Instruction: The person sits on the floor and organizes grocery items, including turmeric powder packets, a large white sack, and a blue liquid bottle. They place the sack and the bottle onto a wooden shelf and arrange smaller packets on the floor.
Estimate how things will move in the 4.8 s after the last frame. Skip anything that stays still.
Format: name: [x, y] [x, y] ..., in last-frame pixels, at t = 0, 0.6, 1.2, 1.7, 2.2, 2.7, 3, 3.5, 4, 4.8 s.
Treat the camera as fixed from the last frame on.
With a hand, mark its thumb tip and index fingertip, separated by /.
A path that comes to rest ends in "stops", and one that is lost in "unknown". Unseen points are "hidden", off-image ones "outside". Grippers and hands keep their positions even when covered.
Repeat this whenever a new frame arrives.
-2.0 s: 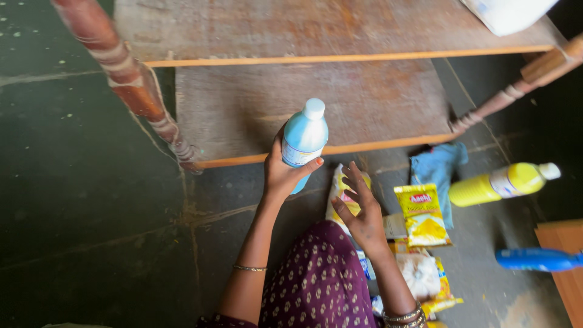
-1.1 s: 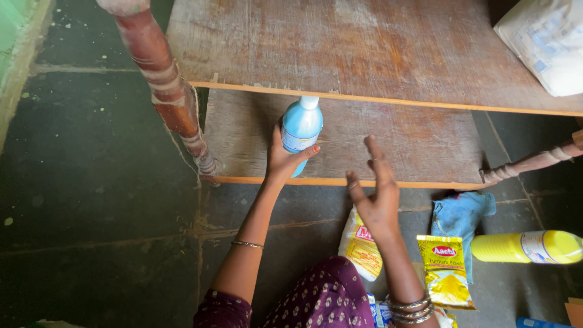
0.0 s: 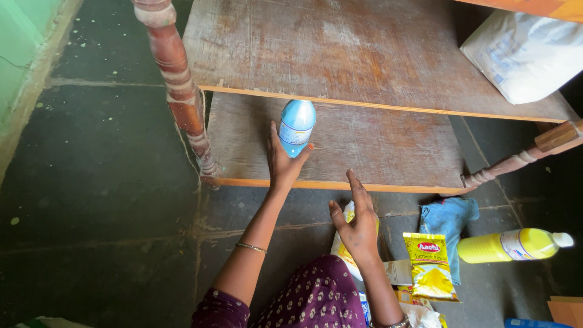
left hand: [313, 146]/[271, 123] [311, 161]/[276, 134] [366, 217]/[354, 175] [351, 208]/[360, 191] [369, 221]/[370, 200] [397, 241]/[405, 215] [409, 251]/[418, 231] [429, 281]/[438, 263] outside/[444, 310] outside/[420, 315]
right hand: [331, 204]/[352, 172] [334, 207]/[356, 175] [363, 210]/[350, 187] [367, 226]/[361, 191] [402, 232]/[387, 197] [401, 255]/[391, 232] [440, 278]/[434, 256] [470, 324]/[473, 306] outside outside

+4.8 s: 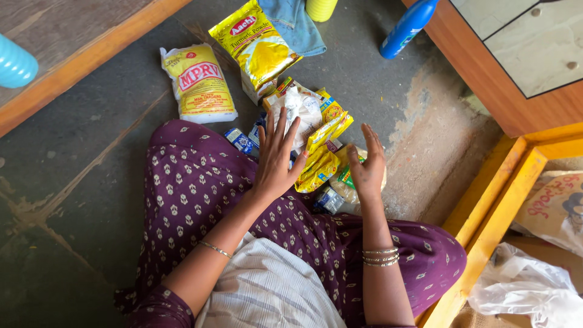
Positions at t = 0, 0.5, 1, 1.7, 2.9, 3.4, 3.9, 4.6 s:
yellow Maggi noodle packet: [328, 133] [328, 133] [324, 142] [348, 145] [321, 166] [307, 144] [309, 142] [328, 132]
left hand: [306, 152]/[297, 117] [302, 152]/[292, 120] [300, 154]/[293, 119] [304, 157]/[297, 127] [308, 172]/[312, 157] [301, 151]/[303, 148] [300, 149]/[303, 147] [308, 155]/[307, 138]
right hand: [351, 146]/[364, 125] [332, 150]/[351, 123] [331, 152]/[330, 136] [364, 142]/[367, 139] [352, 141]/[326, 150] [343, 143]/[327, 150] [314, 162]/[315, 153] [336, 148]/[330, 144]

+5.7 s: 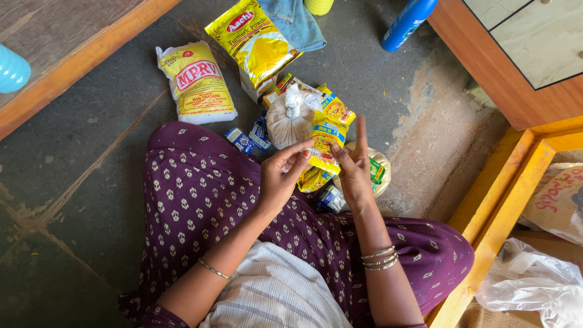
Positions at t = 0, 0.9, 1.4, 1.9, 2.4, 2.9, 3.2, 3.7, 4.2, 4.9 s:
yellow Maggi noodle packet: [326, 143] [313, 154] [313, 154] [313, 156] [314, 154] [323, 145] [330, 143] [332, 141] [317, 150] [252, 106]
left hand: [308, 157]/[309, 140] [303, 144]/[300, 149] [300, 140]/[300, 149] [307, 143]/[311, 131] [322, 135]/[310, 134] [280, 105]/[294, 100] [289, 122]/[282, 92] [301, 127]/[297, 143] [303, 142]/[307, 139] [267, 129]/[266, 109]
right hand: [335, 150]/[358, 121] [324, 163]/[318, 154] [324, 162]/[318, 160] [323, 162]/[319, 164] [324, 161]/[321, 161] [334, 152]/[327, 154] [341, 149]/[332, 152] [341, 148]/[335, 153] [330, 165]/[327, 148] [315, 158]/[311, 136]

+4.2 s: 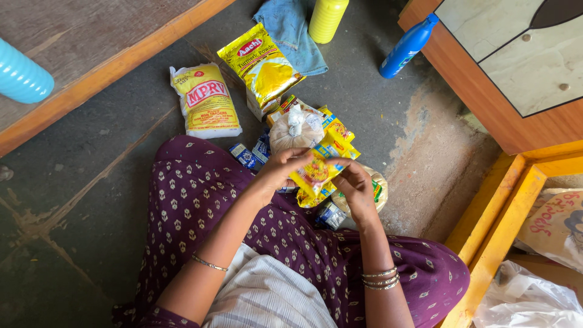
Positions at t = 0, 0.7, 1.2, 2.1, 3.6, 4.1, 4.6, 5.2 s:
yellow Maggi noodle packet: [322, 164] [275, 123] [144, 90] [100, 67] [88, 46] stops
stack of yellow Maggi noodle packets: [314, 196] [314, 196] [314, 196] [314, 196] [314, 196] [314, 196] [314, 196] [334, 171]
left hand: [307, 156]/[311, 154] [274, 142]/[273, 124] [156, 108]/[144, 91] [129, 81]/[99, 68] [374, 137]/[381, 103] [385, 167]/[389, 135] [358, 150]/[351, 116] [336, 189]/[328, 144]
right hand: [333, 180]/[330, 163] [319, 172]/[316, 151] [240, 148]/[232, 123] [203, 140]/[193, 125] [362, 147]/[365, 133] [379, 158]/[369, 135] [359, 143]/[365, 127] [373, 155]/[372, 144]

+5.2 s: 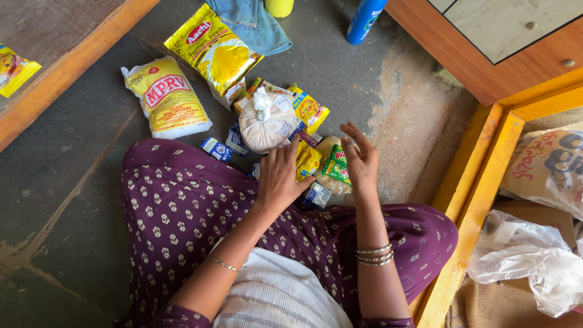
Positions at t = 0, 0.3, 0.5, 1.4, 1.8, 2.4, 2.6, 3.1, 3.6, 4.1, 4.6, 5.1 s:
stack of yellow Maggi noodle packets: [306, 160] [308, 162] [309, 162] [303, 152] [300, 146] [310, 138] [307, 137] [300, 142] [299, 147] [298, 146] [265, 133] [173, 110]
left hand: [311, 179]/[294, 135] [309, 180]/[297, 135] [309, 181]/[300, 137] [308, 159]/[275, 118] [303, 152]/[269, 116] [295, 143]/[283, 119] [299, 145]/[286, 117] [304, 152]/[283, 117] [303, 153]/[293, 129] [301, 153]/[291, 131] [269, 136]/[262, 119] [174, 112]/[174, 100]
right hand: [344, 138]/[342, 127] [347, 135]/[345, 125] [347, 134]/[345, 125] [342, 138]/[335, 128] [309, 159]/[309, 134] [315, 154]/[326, 121] [311, 157]/[318, 125] [308, 156]/[314, 127] [310, 156]/[313, 128] [310, 156]/[312, 128] [312, 151]/[305, 125] [265, 142]/[255, 123]

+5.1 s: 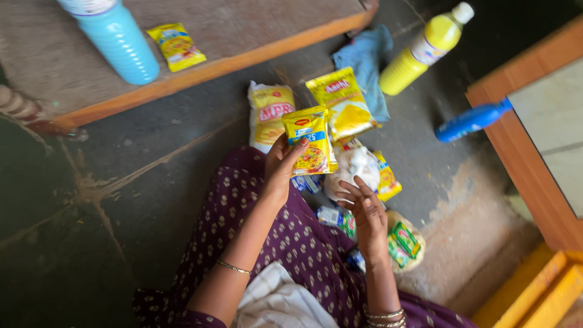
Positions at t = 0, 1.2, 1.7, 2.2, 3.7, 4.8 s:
stack of yellow Maggi noodle packets: [309, 141] [223, 31] [209, 4] [209, 4] hidden hidden
green Vim soap packet: [403, 244] hidden hidden hidden [409, 245] [419, 233]
left hand: [305, 142]/[302, 130] [225, 79]/[219, 65] [221, 83]/[218, 67] [246, 81]/[237, 63] [386, 253]/[405, 225] [390, 253]/[402, 220]
right hand: [367, 200]/[356, 177] [246, 71]/[256, 49] [246, 65]/[260, 38] [275, 98]/[282, 79] [408, 252]/[428, 234] [404, 238]/[422, 233]

